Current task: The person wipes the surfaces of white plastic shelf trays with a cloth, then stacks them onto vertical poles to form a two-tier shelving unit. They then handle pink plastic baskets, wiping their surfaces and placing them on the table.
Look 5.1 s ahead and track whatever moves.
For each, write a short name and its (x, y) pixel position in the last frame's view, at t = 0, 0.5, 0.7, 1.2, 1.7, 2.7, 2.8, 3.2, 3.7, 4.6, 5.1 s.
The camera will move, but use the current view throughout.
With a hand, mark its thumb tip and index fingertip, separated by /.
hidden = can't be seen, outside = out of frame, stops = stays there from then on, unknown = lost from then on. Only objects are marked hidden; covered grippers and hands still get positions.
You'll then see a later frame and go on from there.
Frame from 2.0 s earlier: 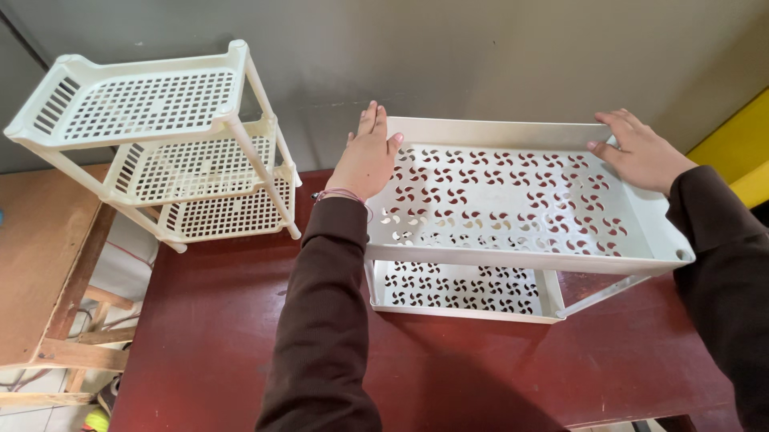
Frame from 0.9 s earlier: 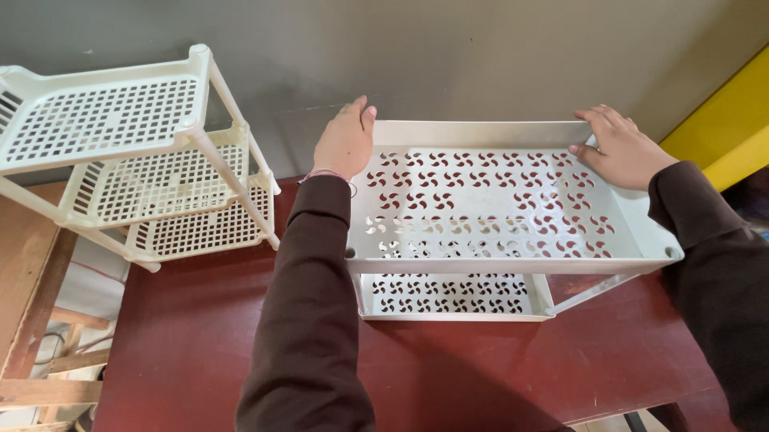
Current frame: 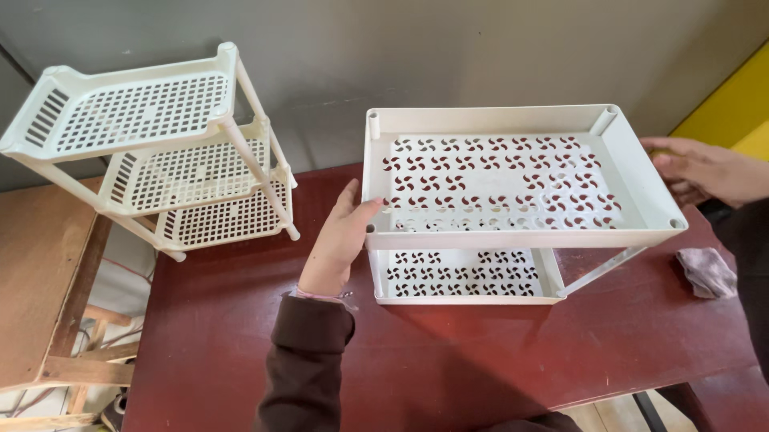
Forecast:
white two-tier shelf with pinwheel cutouts: (502, 198) (558, 163) (593, 133) (617, 106) (629, 96) (607, 164) stops
left hand: (376, 200)/(360, 181) (486, 153)/(483, 136) (548, 121)/(533, 105) (596, 82)/(565, 76) (605, 93)/(563, 69) (757, 191)/outside outside outside outside outside outside
right hand: (655, 160)/(639, 147) (737, 160)/(727, 122) (761, 128)/outside (762, 96)/outside (764, 81)/outside (717, 200)/outside (737, 224)/outside outside outside outside outside

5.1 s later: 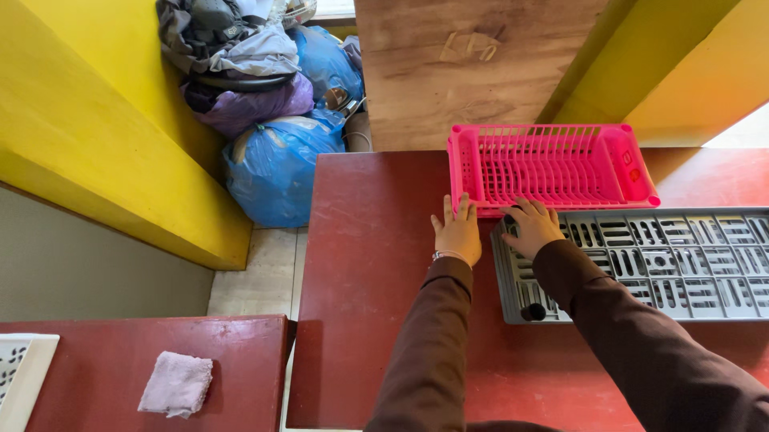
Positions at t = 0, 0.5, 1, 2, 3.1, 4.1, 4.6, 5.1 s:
pink slatted dish rack tray: (549, 168) (549, 168) (542, 163) (452, 200) (420, 234) (384, 232) (238, 410) outside
pink grid basket: hidden hidden hidden hidden hidden hidden (270, 402) outside
left hand: (472, 234)/(471, 202) (467, 219)/(470, 194) (468, 216)/(471, 203) (423, 276)/(397, 258) (383, 287)/(359, 295) (318, 304)/(298, 312) outside outside
right hand: (505, 237)/(505, 209) (504, 227)/(498, 216) (507, 222)/(503, 215) (502, 248)/(492, 227) (446, 238)/(446, 226) (436, 215)/(432, 215) (319, 321)/(313, 316) outside

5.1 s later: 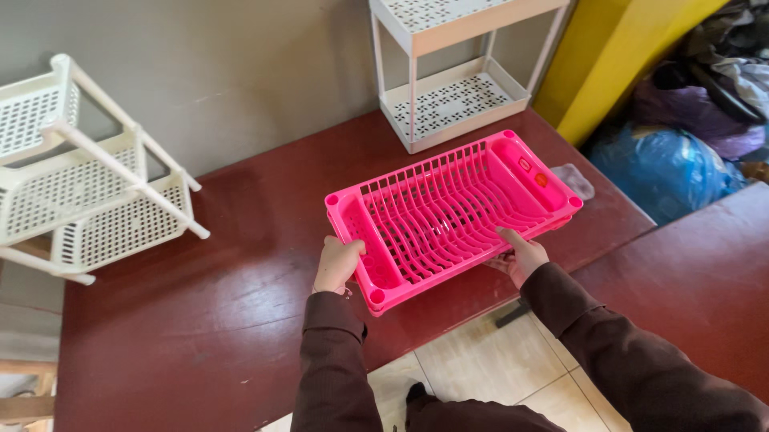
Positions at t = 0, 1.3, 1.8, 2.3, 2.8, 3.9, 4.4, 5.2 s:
pink slatted dish rack tray: (452, 218) (376, 224) (375, 214) (285, 228) (166, 290) (195, 310) (202, 286) (246, 276)
pink grid basket: (457, 234) (378, 220) stops
left hand: (361, 246)/(348, 242) (280, 252)/(270, 254) (273, 235)/(262, 238) (167, 283)/(163, 290) (53, 369)/(51, 376) (83, 390)/(73, 398) (146, 375)/(115, 379) (213, 330)/(176, 317)
right hand: (502, 229)/(497, 229) (461, 193)/(464, 183) (463, 175)/(465, 163) (378, 182)/(367, 163) (271, 230)/(256, 204) (402, 243)/(394, 234) (427, 248)/(414, 242) (427, 242)/(414, 239)

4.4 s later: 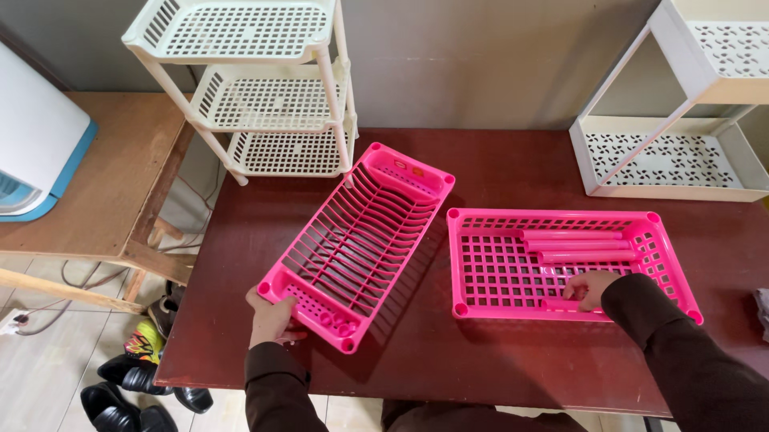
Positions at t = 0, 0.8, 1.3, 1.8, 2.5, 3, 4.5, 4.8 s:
pink slatted dish rack tray: (357, 245) (399, 255) stops
bundle of pink plastic poles: (579, 245) (579, 245) (591, 255) (581, 256) (590, 258) (588, 257) (425, 240) (417, 247)
left hand: (293, 302)/(266, 289) (357, 291)/(331, 263) (567, 322)/(545, 283) (550, 298)/(523, 246) (541, 282)/(527, 232) (559, 292)/(532, 235) (433, 277)/(406, 242) (420, 275)/(396, 258)
right hand: (579, 312)/(563, 298) (581, 306)/(564, 295) (568, 284)/(557, 265) (610, 285)/(597, 236) (617, 285)/(618, 237) (606, 282)/(608, 234) (427, 249)/(453, 208) (421, 252)/(443, 217)

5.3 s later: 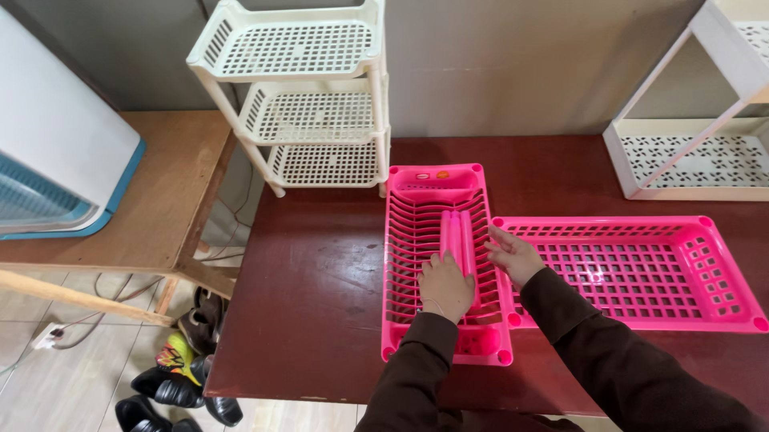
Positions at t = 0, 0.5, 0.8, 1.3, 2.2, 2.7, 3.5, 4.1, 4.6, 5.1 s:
grey-purple cloth: outside outside outside outside (621, 284) (615, 286) (648, 265) (608, 281) (619, 275) (665, 221)
left hand: (471, 279)/(444, 254) (674, 329)/(671, 284) (689, 347)/(704, 330) (754, 323)/(733, 294) (586, 286)/(560, 256) (590, 291)/(578, 257) (588, 269)/(572, 247) (568, 312)/(576, 305) (626, 291)/(593, 239) (631, 240)/(635, 227)
right hand: (492, 256)/(494, 227) (686, 265)/(682, 245) outside outside (639, 273)/(637, 251) (615, 286)/(614, 262) (680, 259)/(677, 247) (635, 308)/(624, 280) (612, 287)/(599, 283) (669, 246)/(656, 234)

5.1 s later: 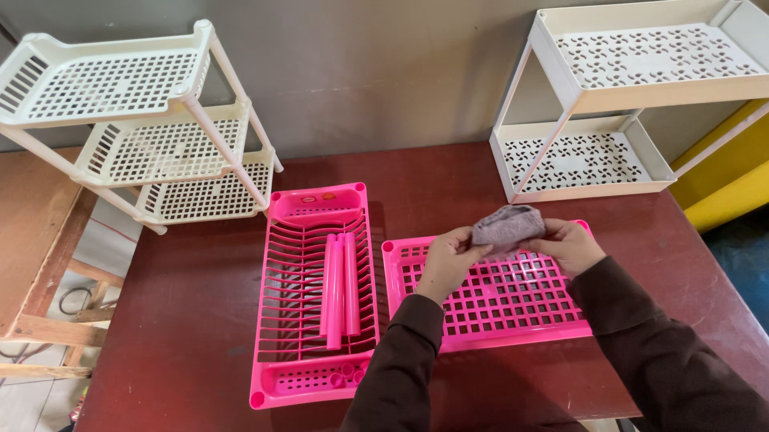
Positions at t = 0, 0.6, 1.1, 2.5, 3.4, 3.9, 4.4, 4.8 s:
grey-purple cloth: (508, 228) (479, 288) (475, 287) (447, 269) (436, 270) (516, 265) (542, 269) (445, 288)
left hand: (487, 248)/(491, 233) (465, 292)/(454, 293) (469, 305)/(440, 287) (399, 283)/(392, 247) (398, 288)/(394, 251) (397, 290)/(389, 251) stops
right hand: (528, 246)/(518, 235) (500, 300)/(510, 307) (488, 324)/(484, 292) (442, 290)/(443, 270) (438, 296)/(422, 272) (507, 283)/(505, 271) (538, 290)/(528, 269) (451, 311)/(435, 298)

